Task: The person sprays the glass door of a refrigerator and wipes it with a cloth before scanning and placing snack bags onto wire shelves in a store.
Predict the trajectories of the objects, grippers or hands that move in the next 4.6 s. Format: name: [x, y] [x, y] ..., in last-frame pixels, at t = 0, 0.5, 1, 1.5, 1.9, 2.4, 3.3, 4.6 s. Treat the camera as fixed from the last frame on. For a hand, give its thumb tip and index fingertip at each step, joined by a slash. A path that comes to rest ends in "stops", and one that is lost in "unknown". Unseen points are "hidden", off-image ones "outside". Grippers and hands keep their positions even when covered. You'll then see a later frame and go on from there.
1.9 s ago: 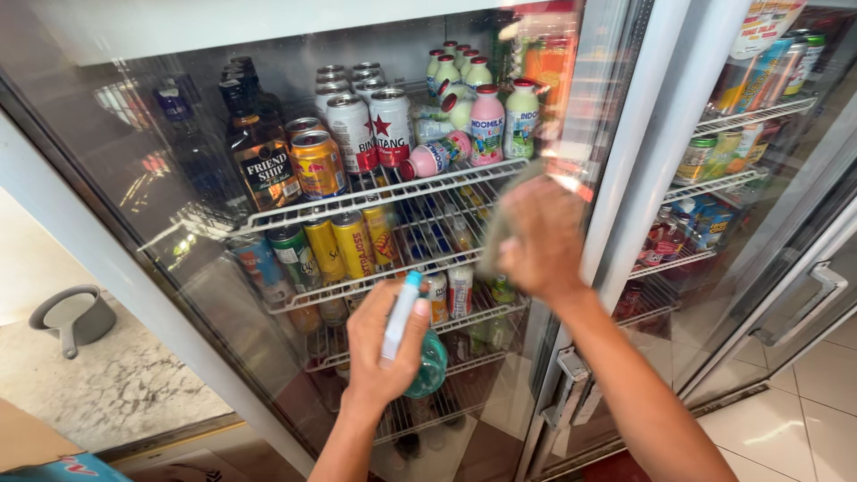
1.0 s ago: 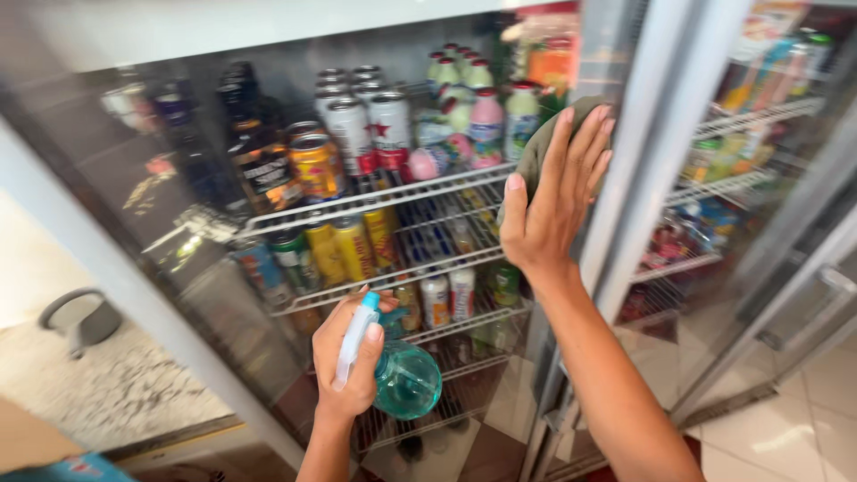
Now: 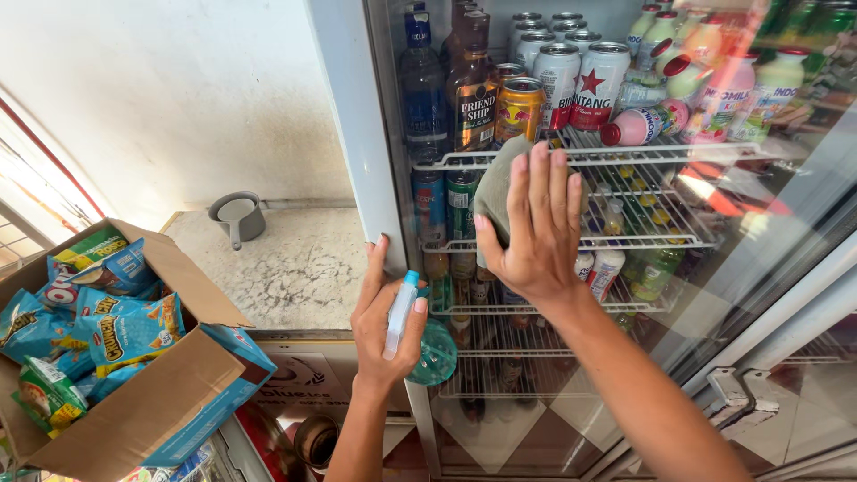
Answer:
teal spray bottle with white trigger head: [422, 344] [462, 349] [554, 362] [582, 374] [537, 371] [488, 360] [469, 355] [555, 405]
olive green cloth: [509, 191] [469, 211] [592, 235] [724, 242] [691, 259] [506, 231] [493, 273] [704, 311]
left hand: [418, 299]/[419, 283] [463, 311]/[460, 292] [568, 339]/[563, 320] [600, 349]/[592, 334] [551, 344]/[544, 325] [493, 327]/[485, 309] [475, 324]/[470, 306] [572, 382]/[566, 364]
right hand: [476, 221]/[503, 162] [431, 240]/[432, 193] [558, 258]/[590, 213] [688, 258]/[753, 220] [674, 263]/[744, 231] [488, 252]/[499, 213] [495, 292]/[486, 265] [686, 309]/[754, 297]

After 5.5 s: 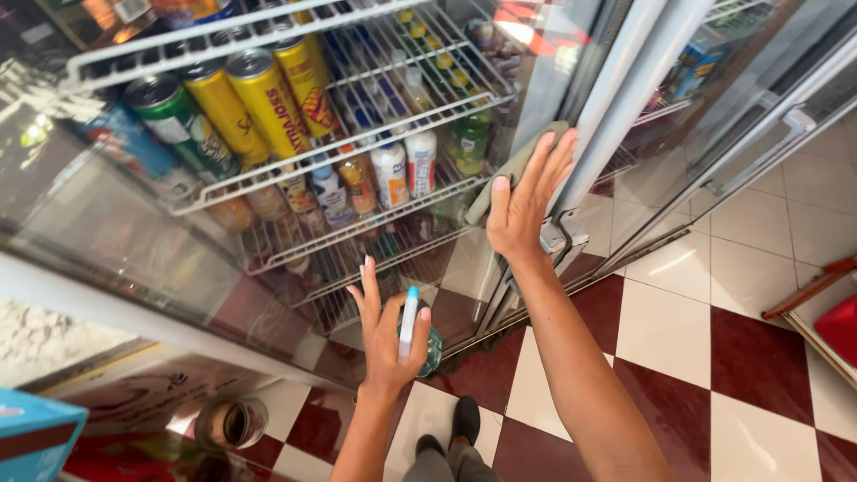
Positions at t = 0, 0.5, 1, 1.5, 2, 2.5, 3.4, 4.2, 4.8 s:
teal spray bottle with white trigger head: [419, 341] [368, 353] [301, 409] [306, 397] [354, 376] [395, 381] [414, 368] [400, 326] [403, 321]
olive green cloth: [512, 174] [397, 221] [310, 312] [255, 291] [378, 270] [472, 232] [446, 269] [397, 207] [442, 207]
left hand: [425, 310]/[413, 295] [361, 327]/[350, 312] [279, 382]/[278, 364] [281, 376]/[281, 356] [352, 352]/[347, 332] [394, 356]/[392, 340] [398, 332]/[403, 319] [383, 297]/[386, 293] [390, 300]/[392, 289]
right hand: [499, 177]/[549, 134] [382, 243]/[411, 185] [299, 338]/[260, 333] [257, 316]/[233, 294] [373, 276]/[369, 246] [461, 236]/[505, 209] [463, 274]/[474, 250] [395, 239]/[421, 190] [430, 221]/[468, 191]

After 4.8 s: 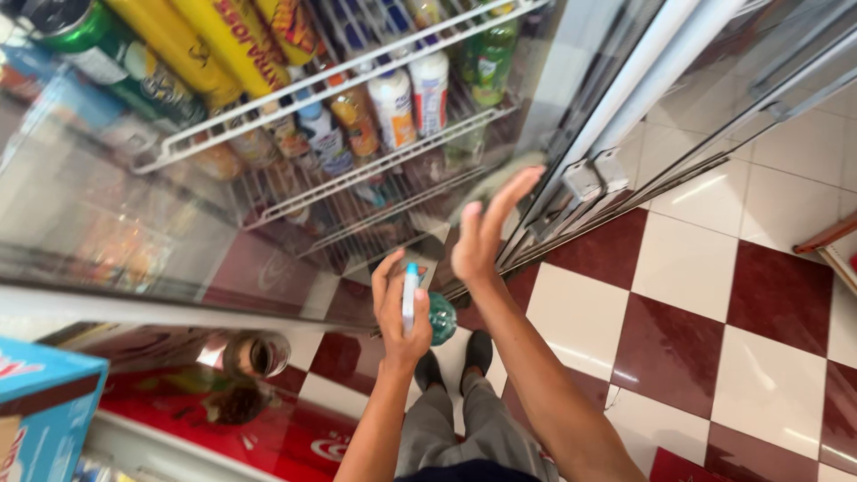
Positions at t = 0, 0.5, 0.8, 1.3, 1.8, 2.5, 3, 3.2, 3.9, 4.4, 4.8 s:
teal spray bottle with white trigger head: [428, 312] [433, 326] [390, 338] [323, 342] [340, 339] [424, 314] [415, 311] [432, 327] [428, 335] [371, 343] [327, 365]
olive green cloth: [498, 185] [533, 178] [451, 201] [345, 246] [355, 210] [589, 170] [417, 213] [568, 164] [556, 194] [429, 240] [379, 281]
left hand: [419, 287]/[421, 271] [430, 301]/[429, 282] [379, 317]/[380, 298] [301, 328]/[306, 304] [322, 317]/[331, 301] [423, 296]/[423, 273] [408, 304]/[406, 277] [424, 322]/[425, 296] [429, 319]/[427, 299] [358, 339]/[361, 310] [307, 353]/[317, 325]
right hand: [481, 200]/[533, 171] [509, 190]/[569, 160] [429, 230]/[477, 184] [325, 277]/[301, 257] [355, 238]/[356, 203] [576, 178]/[636, 156] [424, 232]/[413, 204] [546, 178]/[599, 143] [544, 204]/[593, 173] [404, 259]/[449, 227] [370, 296]/[332, 297]

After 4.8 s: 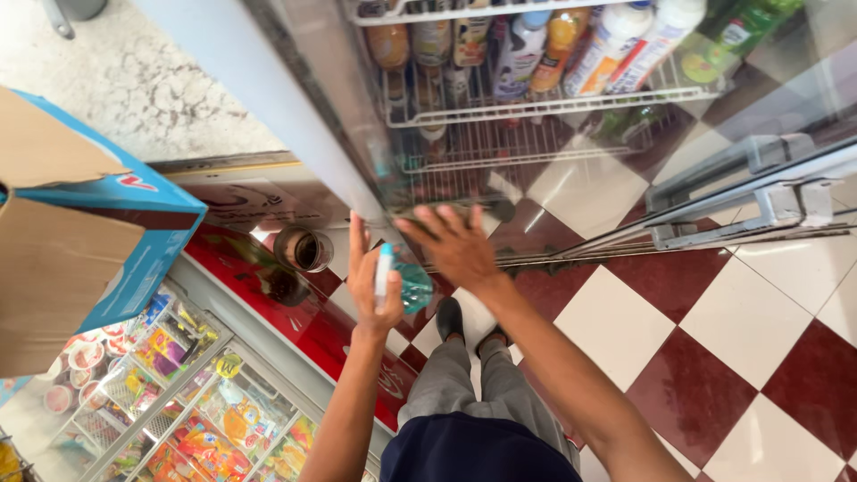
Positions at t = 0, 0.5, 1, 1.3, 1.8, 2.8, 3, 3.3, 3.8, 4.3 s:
teal spray bottle with white trigger head: [403, 284] [408, 282] [400, 290] [405, 293] [457, 289] [477, 291] [481, 298] [513, 312] [510, 328] [497, 299]
olive green cloth: [449, 218] [453, 187] [477, 204] [430, 199] [599, 190] [567, 219] [536, 245] [538, 246] [534, 272] [612, 211]
left hand: [390, 267]/[395, 244] [398, 262]/[406, 245] [396, 265]/[404, 252] [398, 269]/[407, 250] [460, 267]/[465, 245] [480, 273]/[482, 245] [485, 271]/[496, 254] [531, 288]/[543, 274] [537, 300]/[547, 284] [494, 273]/[509, 256]
right hand: [434, 232]/[402, 224] [440, 205]/[445, 179] [472, 213]/[482, 188] [420, 212]/[412, 190] [586, 196]/[646, 182] [572, 225]/[582, 214] [550, 247]/[549, 229] [550, 253]/[543, 236] [544, 273]/[536, 269] [629, 235]/[632, 204]

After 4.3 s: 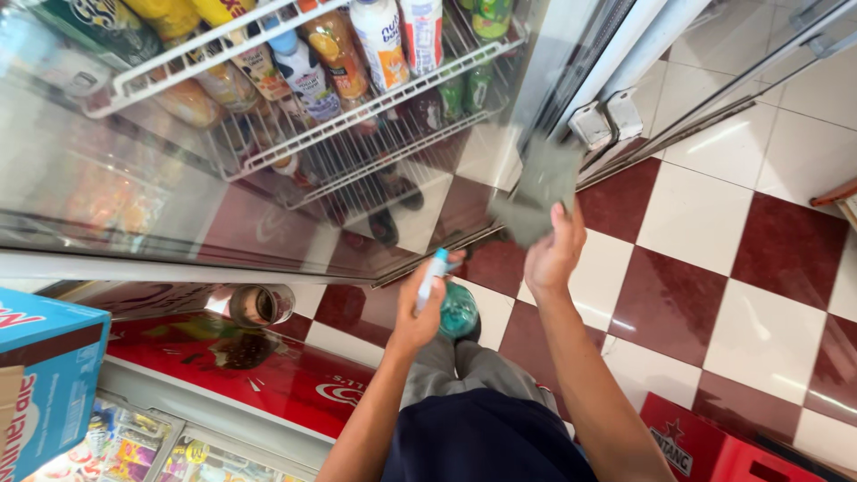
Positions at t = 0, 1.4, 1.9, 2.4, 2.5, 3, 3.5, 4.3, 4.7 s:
teal spray bottle with white trigger head: [449, 301] [441, 272] [418, 281] [364, 309] [350, 314] [340, 310] [378, 283] [415, 275] [437, 284]
olive green cloth: [540, 191] [512, 180] [536, 141] [410, 213] [367, 218] [406, 208] [417, 200] [455, 191] [522, 198]
left hand: [438, 276]/[453, 256] [439, 248]/[447, 229] [409, 258]/[416, 235] [336, 299]/[338, 268] [321, 306]/[332, 278] [316, 292]/[307, 258] [366, 268]/[372, 245] [414, 269]/[414, 241] [431, 272]/[428, 246]
right hand: [559, 211]/[558, 181] [476, 192]/[530, 168] [489, 174]/[517, 145] [379, 250]/[395, 214] [346, 257]/[344, 223] [401, 244]/[378, 224] [407, 230]/[386, 213] [450, 206]/[495, 171] [543, 179]/[569, 171]

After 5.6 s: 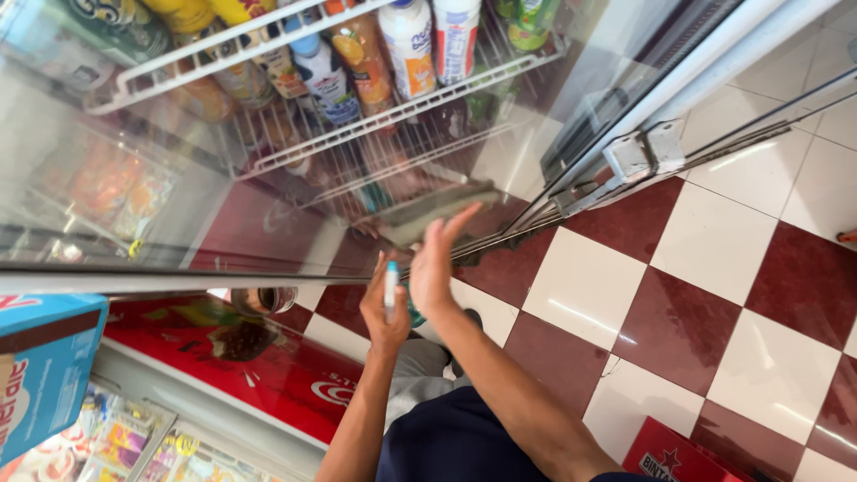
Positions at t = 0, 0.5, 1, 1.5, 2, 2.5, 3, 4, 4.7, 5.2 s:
teal spray bottle with white trigger head: [400, 299] [400, 302] [417, 288] [359, 297] [377, 300] [383, 315] [351, 321] [355, 312] [353, 317] [384, 299]
olive green cloth: [431, 217] [431, 210] [527, 181] [393, 211] [482, 198] [440, 231] [398, 257] [433, 247] [365, 243] [495, 215]
left hand: [403, 283]/[394, 259] [391, 279]/[390, 264] [417, 256]/[416, 258] [342, 278]/[343, 263] [365, 284]/[365, 265] [374, 297]/[373, 281] [333, 300]/[337, 285] [341, 288]/[346, 274] [337, 291]/[341, 273] [373, 279]/[372, 257]
right hand: [441, 229]/[472, 206] [439, 240]/[413, 222] [505, 197]/[550, 169] [352, 251]/[368, 208] [450, 227]/[475, 195] [403, 269]/[425, 228] [387, 292]/[370, 260] [439, 274]/[417, 252] [377, 270]/[352, 249] [463, 234]/[508, 208]

